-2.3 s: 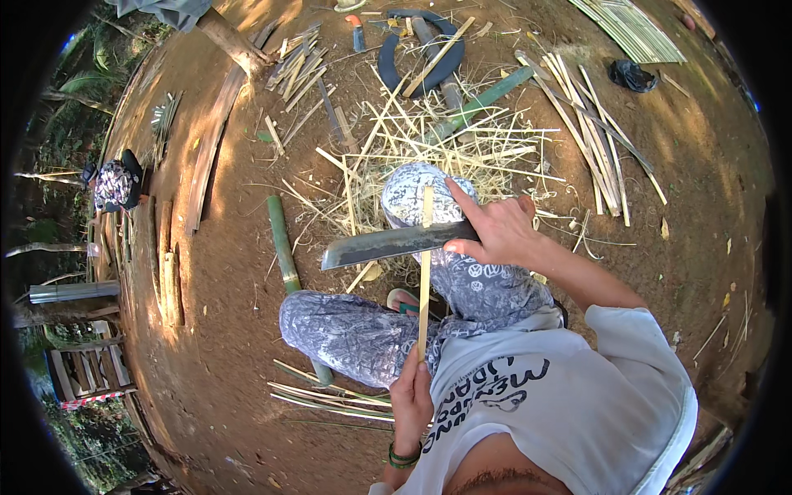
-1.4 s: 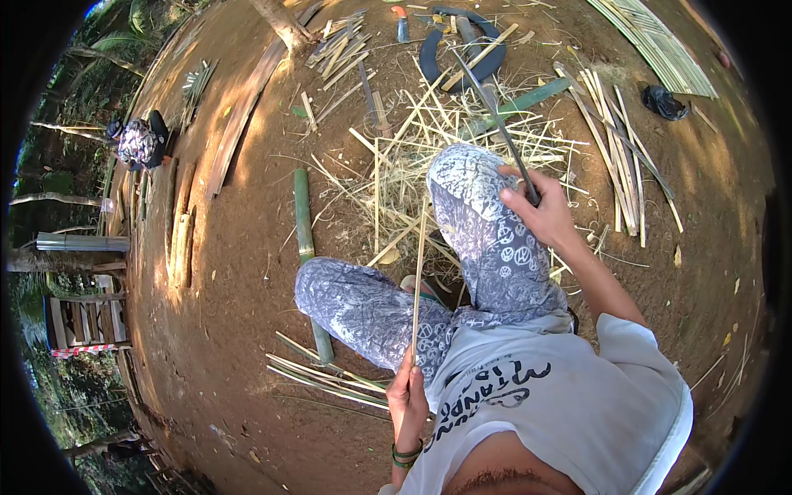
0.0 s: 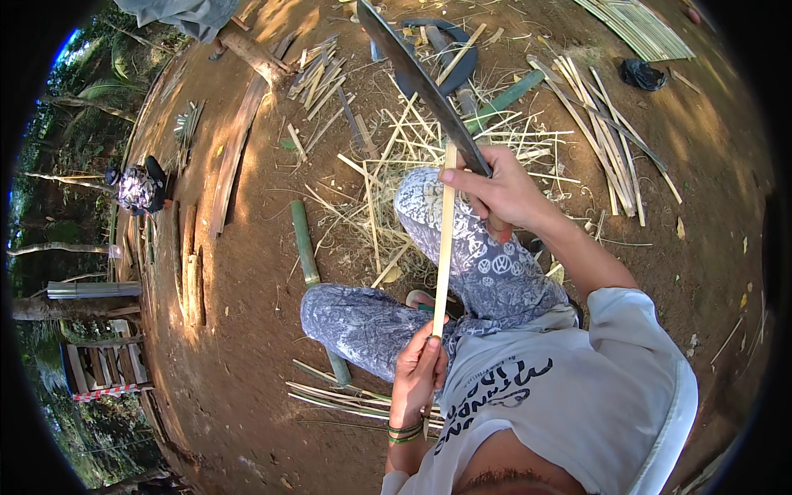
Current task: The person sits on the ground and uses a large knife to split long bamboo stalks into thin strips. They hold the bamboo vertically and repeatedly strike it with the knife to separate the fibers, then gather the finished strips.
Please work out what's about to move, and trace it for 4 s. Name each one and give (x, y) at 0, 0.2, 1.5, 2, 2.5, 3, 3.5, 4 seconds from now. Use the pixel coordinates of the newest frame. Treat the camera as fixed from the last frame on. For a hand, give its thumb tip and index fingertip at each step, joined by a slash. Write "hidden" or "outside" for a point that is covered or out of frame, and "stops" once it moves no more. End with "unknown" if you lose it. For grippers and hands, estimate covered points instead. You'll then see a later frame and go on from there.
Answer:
large machete knife: (437, 105) (467, 82) (505, 101) (460, 145) (420, 234) (412, 247) (417, 230) (418, 251)
long thin bamboo strip: (442, 278) (445, 272) (426, 290) (423, 226) (421, 205) (425, 212) (431, 208) (433, 219)
left hand: (435, 342)/(444, 323) (426, 350)/(439, 347) (403, 362)/(416, 372) (425, 288)/(433, 269) (430, 245)/(435, 226) (431, 256)/(426, 218) (431, 248)/(431, 219) (440, 256)/(431, 222)
right hand: (446, 174)/(451, 178) (456, 150)/(459, 150) (486, 140)/(486, 146) (493, 193)/(487, 170) (456, 253)/(451, 195) (453, 256)/(446, 196) (457, 247)/(451, 193) (451, 262)/(446, 199)

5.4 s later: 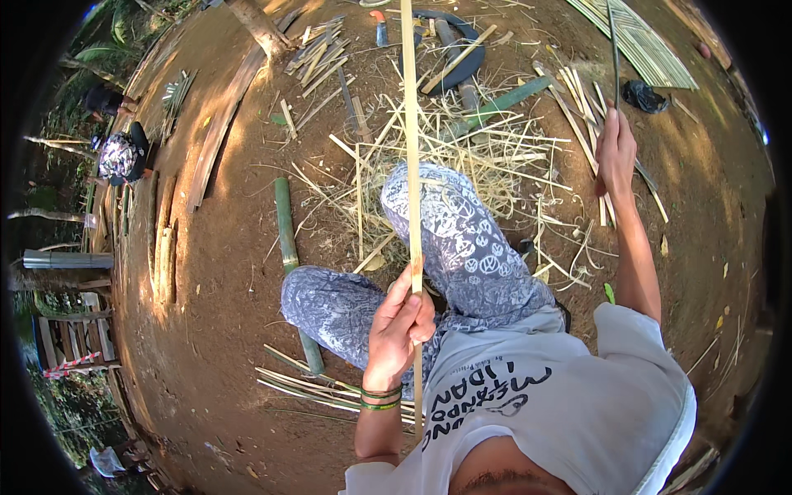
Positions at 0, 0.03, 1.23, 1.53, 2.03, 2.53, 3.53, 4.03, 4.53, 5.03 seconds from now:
large machete knife: (616, 80) (607, 86) (423, 248) (460, 140) (412, 219) (426, 172) (416, 227) (444, 154) (421, 201) (424, 199)
long thin bamboo strip: (415, 217) (420, 211) (442, 217) (426, 224) (438, 201) (438, 227) (436, 211) (444, 243) (445, 197) (448, 199)
left hand: (415, 294)/(415, 256) (418, 286)/(419, 247) (439, 257)/(450, 270) (425, 279)/(432, 259) (432, 229)/(433, 198) (430, 258)/(432, 229) (431, 248)/(444, 230) (434, 286)/(438, 259) (440, 240)/(447, 217) (443, 243)/(442, 218)
right hand: (599, 116)/(601, 108) (590, 123)/(592, 109) (452, 262)/(459, 180) (490, 190)/(503, 140) (449, 232)/(454, 167) (454, 205)/(465, 158) (444, 242)/(458, 170) (472, 189)/(483, 153) (456, 221)/(461, 161) (458, 218)/(467, 158)

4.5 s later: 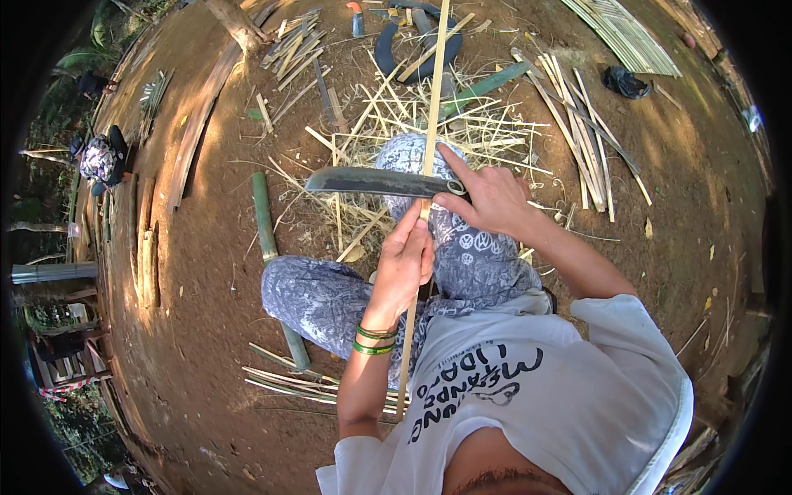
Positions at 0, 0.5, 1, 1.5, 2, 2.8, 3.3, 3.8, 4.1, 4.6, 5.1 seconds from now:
large machete knife: (402, 184) (405, 182) (415, 165) (412, 189) (426, 143) (411, 192) (406, 190) (400, 187) (401, 203) stops
long thin bamboo strip: (427, 179) (430, 182) (432, 219) (432, 207) (435, 255) (431, 212) (427, 214) (423, 204) (421, 182) stops
left hand: (422, 223)/(429, 200) (425, 226)/(424, 201) (426, 261)/(427, 231) (427, 245)/(427, 217) (424, 305)/(425, 277) (432, 237)/(426, 205) (428, 257)/(421, 225) (426, 237)/(431, 219) (425, 213)/(436, 219) (428, 222)/(439, 220) (431, 217)/(436, 234)
right hand: (438, 204)/(443, 143) (440, 201)/(448, 141) (447, 193)/(455, 141) (445, 204)/(453, 143) (453, 180)/(464, 138) (444, 206)/(456, 152) (445, 202)/(456, 153) (439, 203)/(449, 147) (434, 213)/(441, 144) (436, 210)/(446, 143) (436, 217)/(447, 144)

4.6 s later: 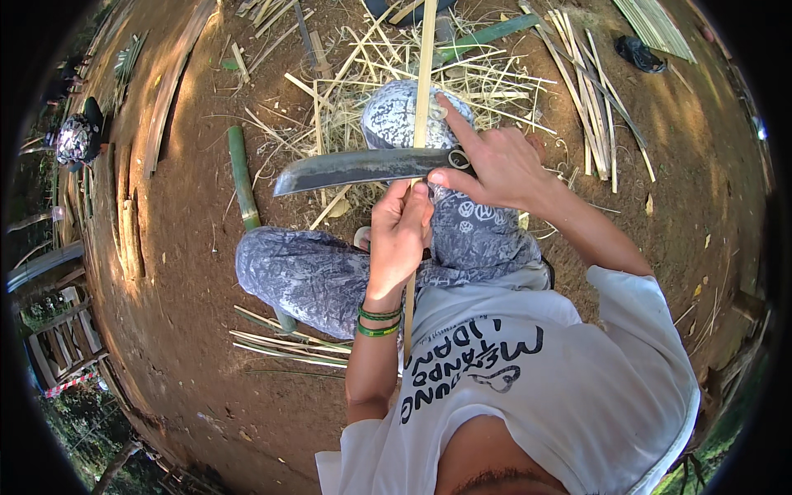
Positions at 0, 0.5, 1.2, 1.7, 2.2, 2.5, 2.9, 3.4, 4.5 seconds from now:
large machete knife: (394, 165) (393, 168) (395, 155) (393, 164) (394, 176) (395, 178) (397, 185) (397, 183) (456, 74)
long thin bamboo strip: (420, 142) (420, 144) (421, 187) (413, 205) (415, 226) (412, 235) (412, 254) (412, 271) (416, 272)
left hand: (422, 189)/(434, 186) (425, 183)/(431, 204) (422, 228)/(432, 207) (415, 254)/(424, 233) (416, 274)/(425, 253) (414, 286)/(423, 264) (413, 303)/(420, 281) (413, 324)/(420, 302) (412, 327)/(418, 306)
right hand: (432, 176)/(447, 96) (432, 184)/(447, 98) (436, 171)/(450, 97) (430, 181)/(444, 98) (430, 188)/(452, 104) (431, 192)/(453, 106) (433, 195)/(450, 106) (435, 195)/(454, 107) (498, 127)/(488, 90)

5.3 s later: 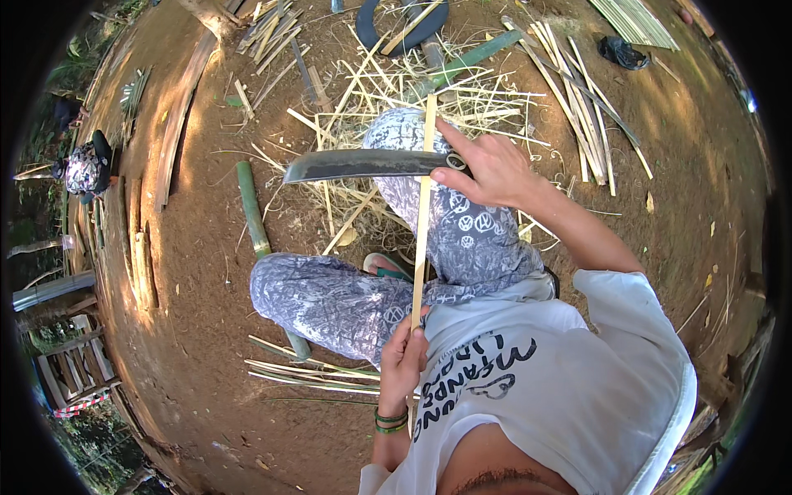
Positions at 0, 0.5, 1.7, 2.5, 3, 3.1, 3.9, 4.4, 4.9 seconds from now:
large machete knife: (394, 163) (400, 172) (473, 47) outside outside outside outside outside (238, 15)
long thin bamboo strip: (418, 282) (423, 299) (405, 350) (254, 205) (229, 132) (206, 122) (267, 145) (210, 151) (197, 180)
left hand: (420, 332)/(425, 312) (423, 355)/(426, 335) (403, 411)/(402, 395) (257, 304)/(239, 284) (211, 253)/(212, 259) (194, 230)/(197, 241) (250, 180)/(244, 170) (200, 191)/(193, 185) (212, 218)/(217, 204)
right hand: (435, 177)/(444, 123) (434, 187)/(445, 129) (495, 98)/(487, 94) outside/(335, 2) outside outside outside outside (296, 52)/(277, 51)

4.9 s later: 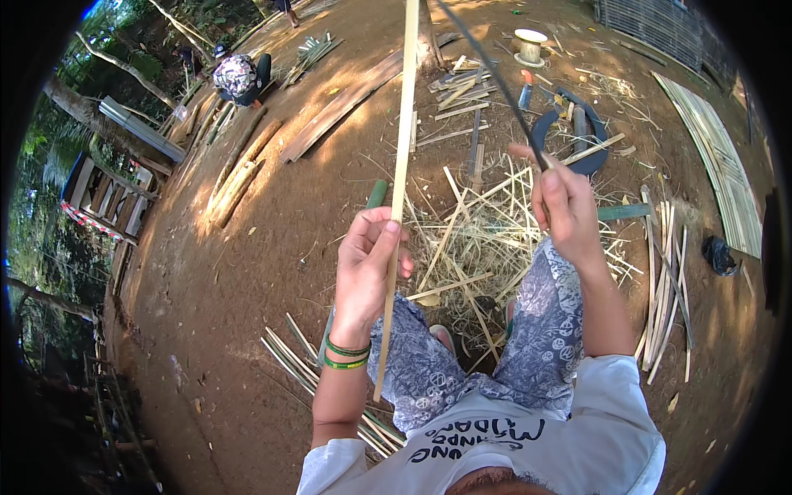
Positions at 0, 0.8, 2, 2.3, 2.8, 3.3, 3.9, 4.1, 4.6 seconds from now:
large machete knife: (514, 105) (445, 286) (499, 232) (452, 310) (453, 317) (461, 309) (452, 307) (450, 306) (457, 317)
long thin bamboo strip: (400, 186) (477, 250) (468, 273) (482, 274) (485, 280) (483, 278) (479, 274) (485, 276) (491, 281)
left hand: (394, 222)/(400, 214) (460, 292)/(462, 250) (446, 319)/(460, 293) (465, 311)/(471, 279) (465, 323)/(473, 294) (462, 319)/(473, 287) (463, 308)/(471, 276) (469, 313)/(474, 280) (475, 322)/(480, 283)
right hand: (541, 171)/(516, 149) (473, 311)/(485, 243) (518, 275)/(532, 234) (485, 329)/(491, 281) (483, 333)/(483, 290) (494, 321)/(505, 267) (489, 329)/(493, 279) (482, 331)/(487, 280) (489, 331)/(503, 275)

